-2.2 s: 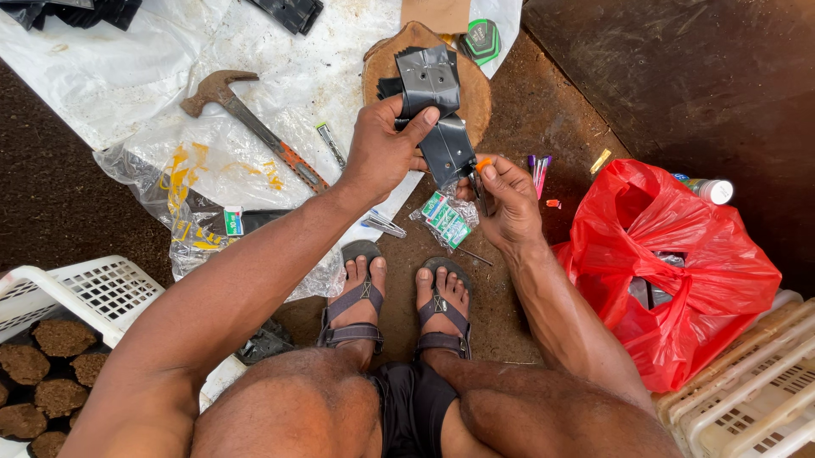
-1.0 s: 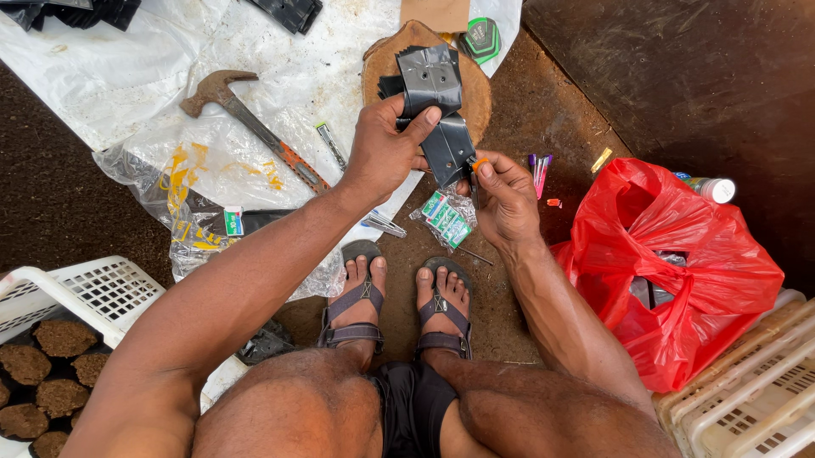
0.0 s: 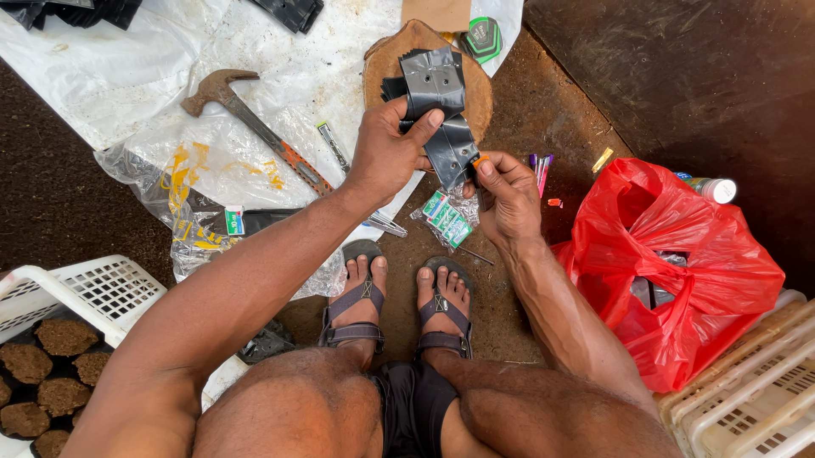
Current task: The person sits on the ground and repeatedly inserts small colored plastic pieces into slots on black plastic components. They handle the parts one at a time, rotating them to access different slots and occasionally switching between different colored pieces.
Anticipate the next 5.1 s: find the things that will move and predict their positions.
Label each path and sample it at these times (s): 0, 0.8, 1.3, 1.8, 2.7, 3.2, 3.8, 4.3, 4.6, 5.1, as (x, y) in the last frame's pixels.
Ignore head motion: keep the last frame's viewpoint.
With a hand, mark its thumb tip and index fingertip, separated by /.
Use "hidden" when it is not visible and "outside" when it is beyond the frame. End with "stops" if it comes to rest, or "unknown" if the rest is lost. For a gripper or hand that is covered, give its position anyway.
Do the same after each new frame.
bundle of black plastic seedling bags: (437, 109) (437, 104) (434, 117) (449, 135) (442, 121) (424, 92) (440, 104) stops
orange-tipped stapler: (478, 172) (461, 184) (498, 183) (532, 164) (520, 165) (476, 183) (470, 181) (468, 177) (467, 178) (481, 180)
left hand: (440, 114)/(447, 112) (439, 108)/(445, 106) (436, 121)/(444, 119) (450, 144)/(456, 145) (442, 131)/(445, 131) (423, 98)/(428, 93) (439, 111)/(445, 106) (440, 114)/(448, 110) stops
right hand: (484, 163)/(474, 159) (466, 180)/(451, 175) (456, 181)/(463, 174) (486, 159)/(492, 138) (487, 163)/(491, 169) (491, 177)/(466, 167) (478, 175)/(460, 167) (475, 174)/(463, 168) (470, 173)/(462, 172) (489, 168)/(471, 160)

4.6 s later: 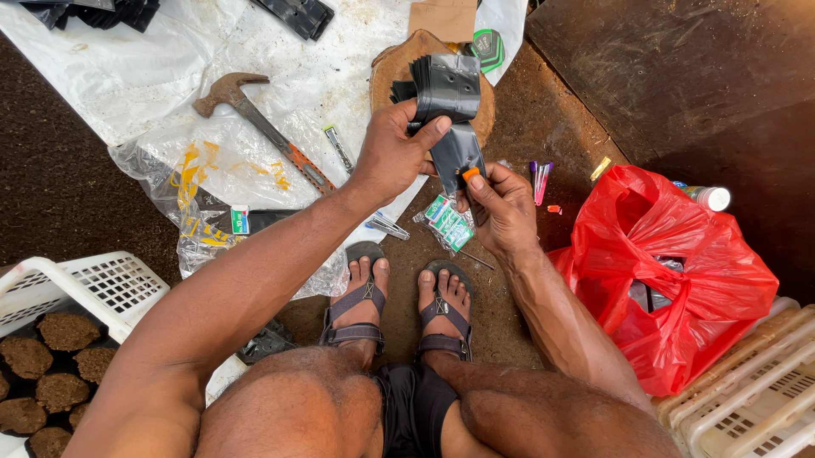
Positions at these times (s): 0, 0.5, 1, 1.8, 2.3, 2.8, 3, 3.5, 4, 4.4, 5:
bundle of black plastic seedling bags: (448, 113) (444, 114) (444, 114) (448, 111) (450, 114) (450, 130) (457, 135) (452, 137) (448, 124) (438, 104) (448, 114)
orange-tipped stapler: (471, 182) (485, 184) (483, 182) (467, 192) (462, 189) (513, 182) (533, 169) (517, 175) (515, 175) (473, 191) (475, 184)
left hand: (447, 122)/(455, 119) (444, 119)/(451, 118) (444, 122)/(451, 117) (446, 119)/(453, 114) (449, 121)/(455, 114) (445, 147)/(458, 133) (459, 166)/(464, 153) (449, 141)/(454, 141) (448, 129)/(454, 127) (438, 110)/(446, 103) (447, 124)/(454, 116)
right hand: (474, 177)/(465, 176) (492, 172)/(475, 165) (491, 173)/(475, 166) (475, 186)/(458, 180) (466, 185)/(456, 181) (478, 178)/(485, 182) (495, 165)/(492, 158) (480, 173)/(483, 178) (483, 170)/(481, 173) (483, 187)/(465, 179) (483, 175)/(467, 173)

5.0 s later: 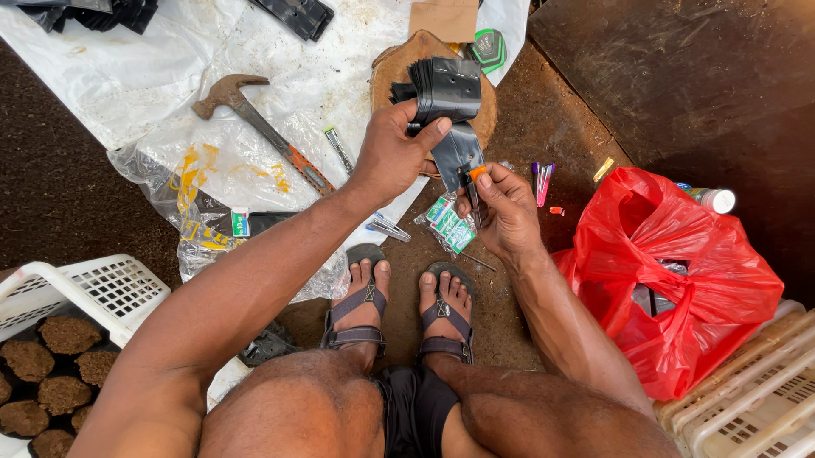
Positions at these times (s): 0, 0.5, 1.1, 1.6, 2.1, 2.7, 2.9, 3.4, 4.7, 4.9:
bundle of black plastic seedling bags: (448, 114) (448, 117) (446, 117) (447, 122) (447, 116) (450, 116) (448, 121) (460, 139) (450, 124) (442, 109)
orange-tipped stapler: (475, 184) (472, 184) (482, 185) (484, 186) (478, 190) (462, 188) (457, 190) (534, 170) (520, 180) (499, 185)
left hand: (448, 125)/(455, 117) (447, 124)/(456, 118) (444, 126)/(452, 118) (446, 130)/(453, 124) (445, 122)/(452, 117) (449, 121)/(455, 116) (448, 128)/(454, 122) (457, 158)/(463, 157) (451, 130)/(455, 128) (442, 115)/(449, 110)
right hand: (483, 176)/(468, 174) (480, 177)/(464, 177) (490, 172)/(473, 170) (489, 173)/(479, 172) (486, 186)/(465, 178) (466, 184)/(454, 180) (459, 186)/(453, 180) (498, 170)/(500, 139) (498, 177)/(492, 181) (485, 183)/(473, 179)

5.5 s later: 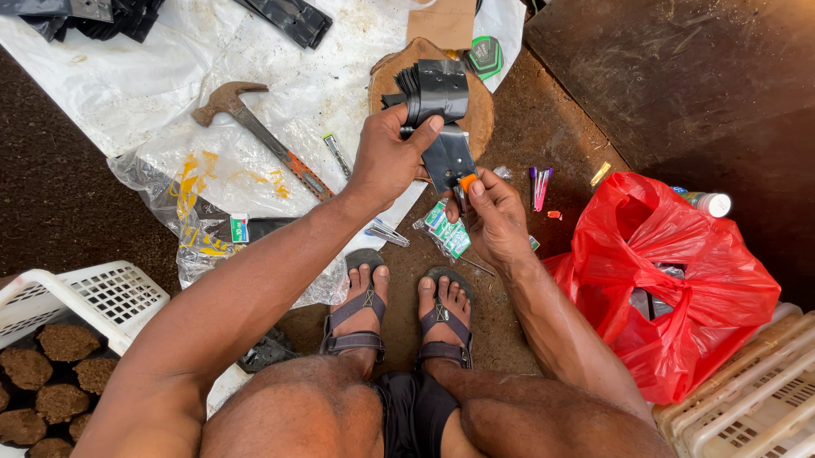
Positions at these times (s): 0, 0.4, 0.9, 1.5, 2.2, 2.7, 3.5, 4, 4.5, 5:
bundle of black plastic seedling bags: (438, 117) (441, 119) (442, 119) (436, 122) (435, 119) (443, 115) (445, 130) (446, 133) (446, 132) (428, 111)
orange-tipped stapler: (465, 191) (464, 188) (464, 187) (474, 184) (474, 185) (457, 191) (502, 184) (512, 176) (519, 170) (475, 197)
left hand: (439, 122)/(446, 117) (443, 124)/(450, 118) (442, 125)/(448, 121) (438, 126)/(445, 120) (437, 120)/(442, 116) (443, 118)/(451, 113) (438, 146)/(449, 140) (444, 140)/(453, 146) (444, 139)/(448, 144) (428, 113)/(436, 110)
right hand: (476, 182)/(455, 175) (476, 178)/(457, 176) (474, 178)/(459, 180) (485, 173)/(465, 169) (487, 176)/(465, 170) (468, 182)/(455, 189) (461, 183)/(459, 176) (466, 182)/(483, 168) (488, 164)/(491, 176) (490, 184)/(466, 183)

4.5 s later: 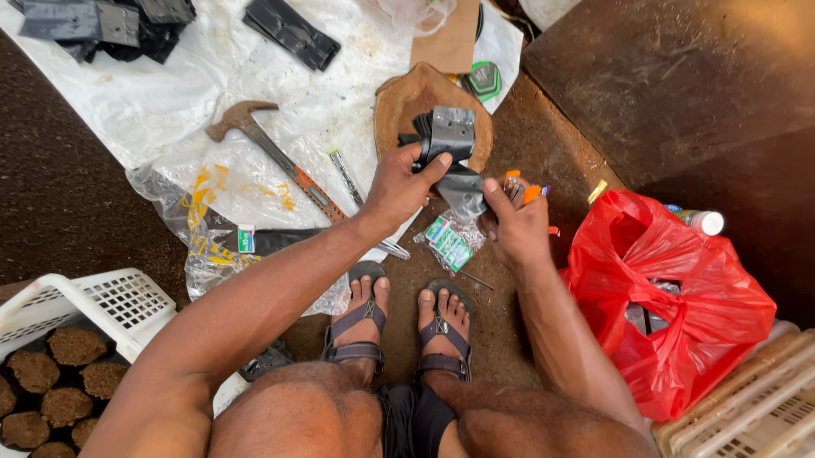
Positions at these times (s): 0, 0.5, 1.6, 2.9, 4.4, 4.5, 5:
bundle of black plastic seedling bags: (450, 153) (433, 133) (446, 138) (444, 137) (447, 139) (447, 139) (424, 121)
orange-tipped stapler: (520, 190) (477, 215) (470, 203) (481, 206) (461, 209) (460, 207) (431, 232)
left hand: (447, 159)/(451, 164) (433, 135)/(440, 132) (446, 142)/(453, 138) (444, 141)/(451, 137) (444, 142)/(451, 137) (446, 143)/(452, 140) (422, 122)/(426, 122)
right hand: (489, 183)/(492, 195) (491, 203)/(468, 201) (478, 192)/(466, 198) (495, 193)/(473, 193) (473, 198)/(457, 199) (467, 197)/(455, 198) (421, 242)/(424, 228)

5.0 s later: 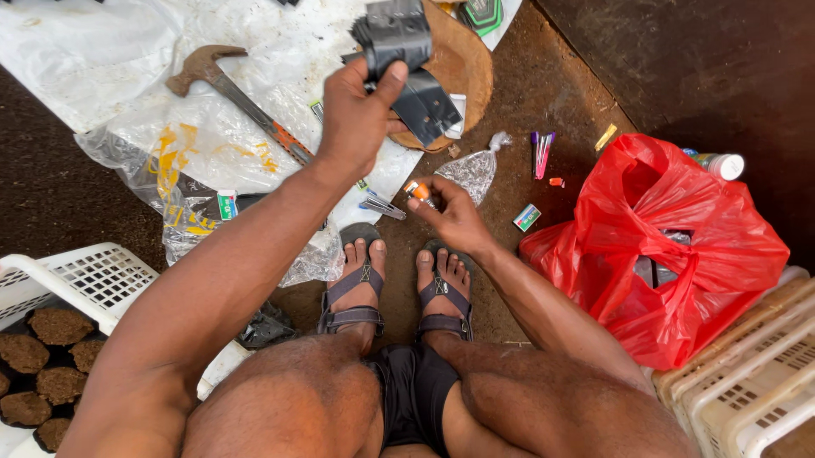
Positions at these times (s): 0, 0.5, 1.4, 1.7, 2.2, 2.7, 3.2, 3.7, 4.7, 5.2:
bundle of black plastic seedling bags: (405, 66) (371, 77) (308, 43) (298, 40) (289, 36) (333, 26) (404, 59) (424, 72) (433, 74) (438, 74)
orange-tipped stapler: (422, 193) (435, 181) hidden hidden hidden (396, 188) stops
lime-green-tipped stapler: (317, 111) (317, 111) (317, 111) (271, 112) (270, 86) (342, 97) (464, 135) (464, 140) (449, 145) (446, 140)
left hand: (403, 66)/(408, 67) (361, 59)/(370, 64) (293, 34)/(305, 39) (282, 30)/(293, 34) (283, 31)/(296, 34) (324, 21)/(337, 26) (395, 53)/(407, 55) (419, 66)/(427, 66) (426, 69)/(433, 72) (441, 82)/(444, 73)
right hand: (410, 205)/(413, 189) (429, 194)/(435, 166) (343, 189)/(356, 169) (357, 176)/(363, 161) (343, 156)/(348, 147) (389, 159)/(399, 147) (444, 155)/(459, 148) (446, 159)/(460, 146) (463, 171)/(457, 131) (468, 173)/(455, 151)

